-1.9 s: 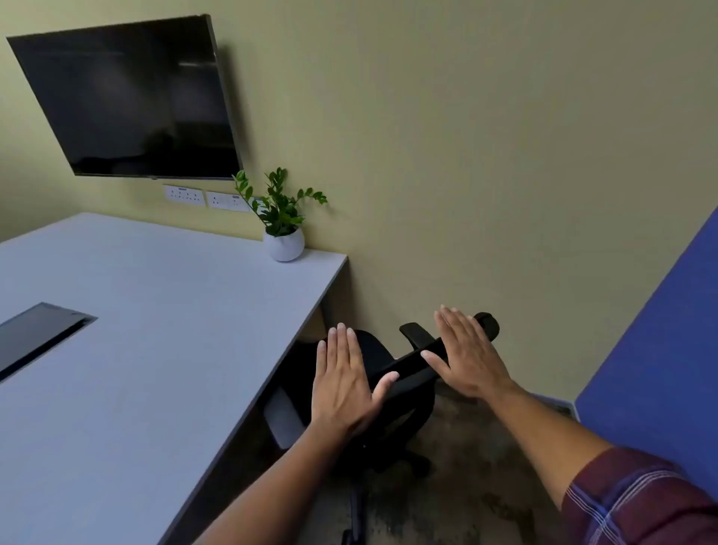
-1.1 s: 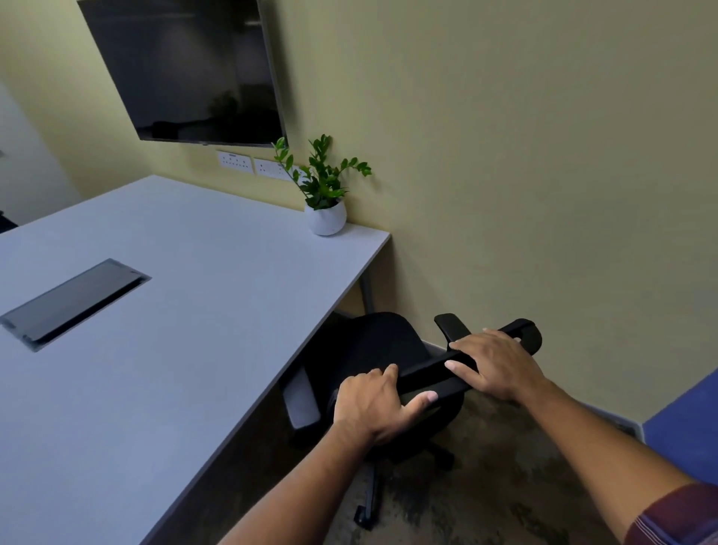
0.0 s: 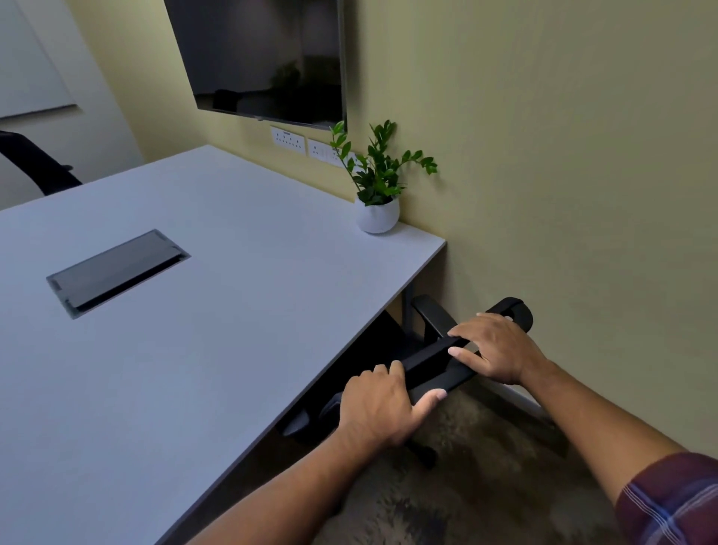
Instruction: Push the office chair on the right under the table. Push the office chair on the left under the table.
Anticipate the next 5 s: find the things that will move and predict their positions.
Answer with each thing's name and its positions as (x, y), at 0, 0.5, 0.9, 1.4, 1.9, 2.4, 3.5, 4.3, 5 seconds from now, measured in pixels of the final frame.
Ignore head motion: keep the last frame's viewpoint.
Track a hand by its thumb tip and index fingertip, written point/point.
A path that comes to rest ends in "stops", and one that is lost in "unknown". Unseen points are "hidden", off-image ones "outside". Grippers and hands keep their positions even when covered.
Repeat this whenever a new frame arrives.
black office chair: (417, 380) (418, 341) (417, 318) (418, 294) (429, 291) (414, 315) hidden hidden hidden
left hand: (443, 392)/(393, 381) (443, 355)/(393, 332) (442, 323)/(390, 310) (432, 291)/(390, 298) (423, 283)/(388, 303) (371, 306)/(314, 297) unknown
right hand: (450, 347)/(455, 336) (448, 316)/(448, 306) (439, 292)/(437, 284) (426, 267)/(422, 264) (425, 265)/(411, 250) (387, 271)/(367, 245) outside unknown

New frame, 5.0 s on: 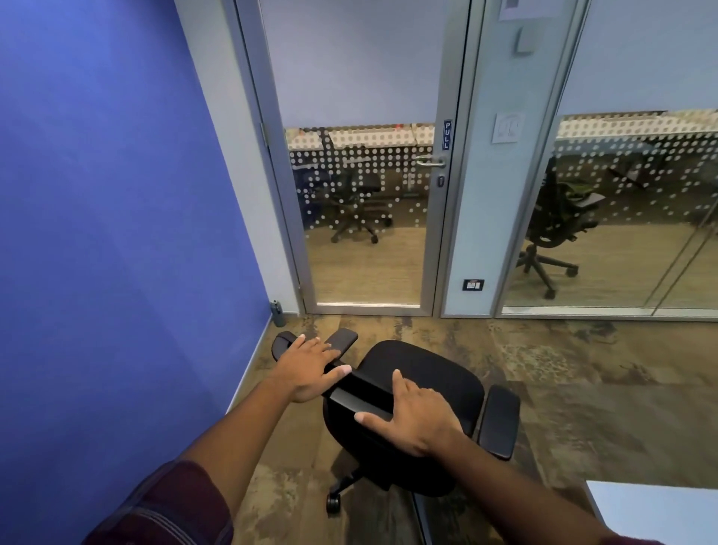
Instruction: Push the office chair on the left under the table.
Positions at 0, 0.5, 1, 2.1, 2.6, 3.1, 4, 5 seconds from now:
black office chair: (387, 405) (389, 433) (396, 521) outside outside outside outside outside
left hand: (348, 364)/(338, 348) (348, 389)/(343, 372) (369, 492)/(353, 465) outside unknown
right hand: (359, 414)/(397, 370) (376, 426)/(419, 421) outside/(448, 534) outside unknown

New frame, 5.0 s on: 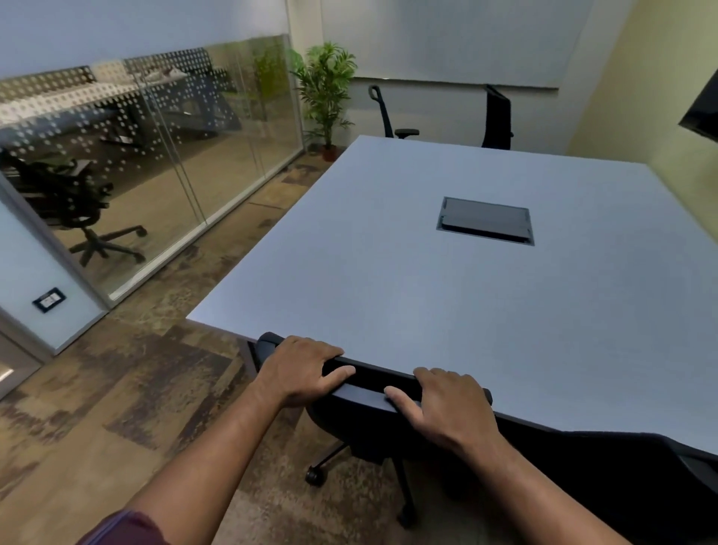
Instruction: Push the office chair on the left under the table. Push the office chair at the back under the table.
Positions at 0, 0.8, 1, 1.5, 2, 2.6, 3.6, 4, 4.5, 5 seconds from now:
left hand: (354, 364)/(338, 357) (349, 356)/(338, 322) (349, 355)/(332, 312) (271, 298)/(248, 266) (184, 245)/(158, 221) (133, 207)/(111, 188) (140, 155)/(130, 141) (197, 133)/(190, 121) (242, 117)/(239, 108) (272, 101)/(271, 93)
right hand: (388, 386)/(424, 395) (379, 370)/(409, 364) (366, 355)/(397, 323) (310, 300)/(338, 267) (229, 233)/(256, 213) (164, 199)/(188, 182) (168, 155)/(191, 144) (213, 130)/(233, 123) (256, 117)/(272, 110) (286, 101)/(301, 96)

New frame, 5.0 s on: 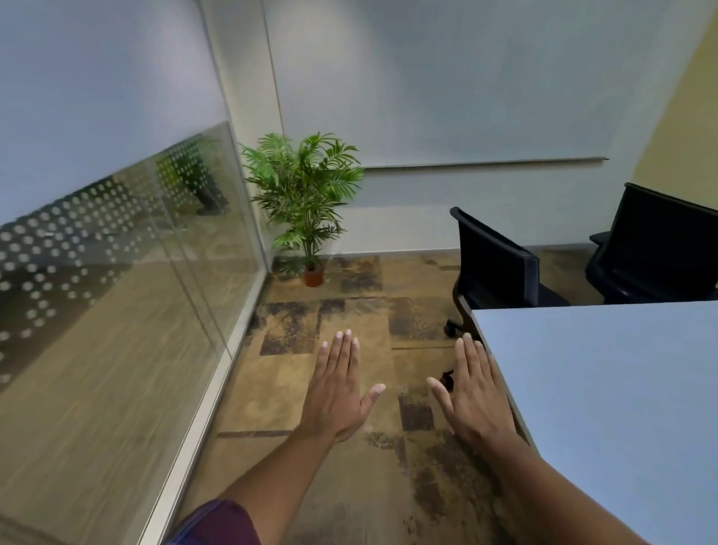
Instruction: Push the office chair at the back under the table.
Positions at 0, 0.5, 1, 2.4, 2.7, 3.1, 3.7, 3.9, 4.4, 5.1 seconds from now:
black office chair: (499, 275) (499, 275) (499, 275) (492, 263) (491, 261) (499, 257) (518, 254) (522, 253) (531, 247) (538, 245)
left hand: (382, 385)/(351, 340) (398, 282)/(381, 258) (431, 228)/(422, 211) (480, 218)/(478, 224) (480, 214)/(482, 219) (488, 209)/(494, 214) (507, 205)/(517, 212) (514, 201)/(523, 210) (528, 195)/(540, 205) (542, 193)/(554, 203)
right hand: (433, 377)/(460, 340) (438, 275)/(460, 261) (459, 229)/(484, 221) (495, 225)/(509, 249) (490, 225)/(499, 245) (492, 220)/(496, 238) (501, 211)/(502, 228) (503, 205)/(507, 227) (507, 196)/(511, 215) (520, 190)/(528, 213)

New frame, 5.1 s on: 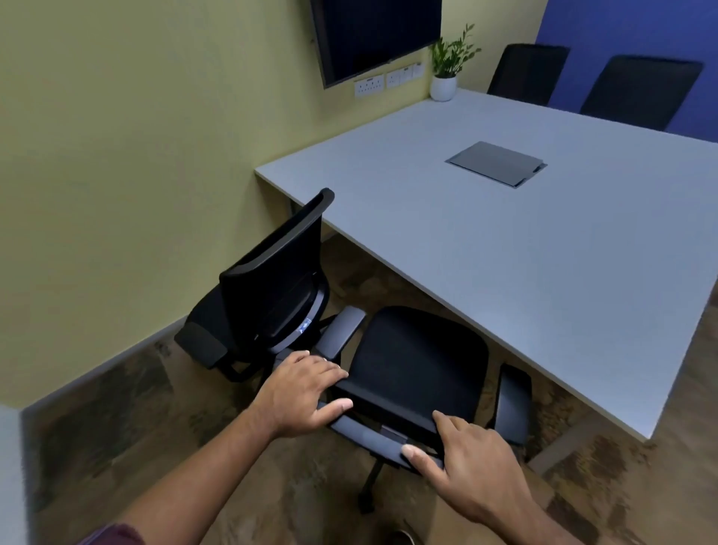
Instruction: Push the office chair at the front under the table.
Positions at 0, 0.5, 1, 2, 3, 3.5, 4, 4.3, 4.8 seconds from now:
black office chair: (398, 399) (381, 391) (359, 372) (377, 361) (418, 387) (426, 386) (459, 369) (462, 343) (458, 318)
left hand: (349, 396)/(344, 372) (339, 392)/(339, 369) (326, 376)/(329, 356) (367, 382)/(359, 369) (415, 430)/(411, 396) (413, 404)/(411, 374) (439, 352)/(436, 333) (443, 316)/(437, 306) (429, 293)/(429, 285)
right hand: (409, 442)/(433, 408) (394, 429)/(427, 404) (369, 411)/(411, 398) (429, 408)/(460, 417) (489, 434)/(515, 442) (483, 417)/(510, 442) (494, 371)/(517, 401) (475, 345)/(500, 377) (450, 320)/(478, 348)

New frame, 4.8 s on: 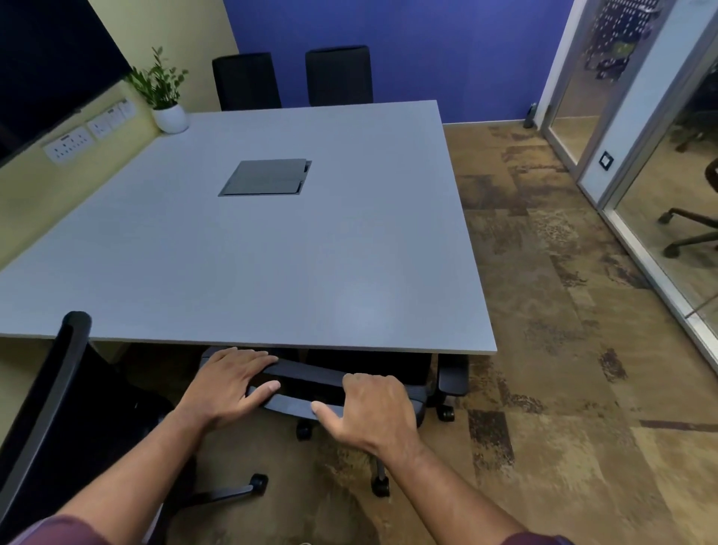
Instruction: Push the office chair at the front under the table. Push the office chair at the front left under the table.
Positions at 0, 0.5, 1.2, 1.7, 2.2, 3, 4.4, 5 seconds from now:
black office chair: (320, 390) (302, 384) (274, 379) (282, 372) (279, 365) (282, 385) stops
black office chair: (67, 438) (67, 438) (67, 438) (67, 438) (67, 438) (67, 438) (37, 471) (48, 470)
left hand: (276, 381)/(273, 362) (259, 379)/(261, 358) (248, 369)/(247, 352) (265, 354)/(260, 342) (263, 342)/(254, 333) (215, 361)/(176, 337) (33, 422)/outside (14, 449)/outside
right hand: (314, 402)/(356, 405) (293, 406)/(336, 407) (286, 385)/(324, 392) (307, 353)/(339, 362) (303, 340)/(335, 351) (243, 352)/(267, 308) (9, 396)/(34, 369) (33, 386)/(88, 367)

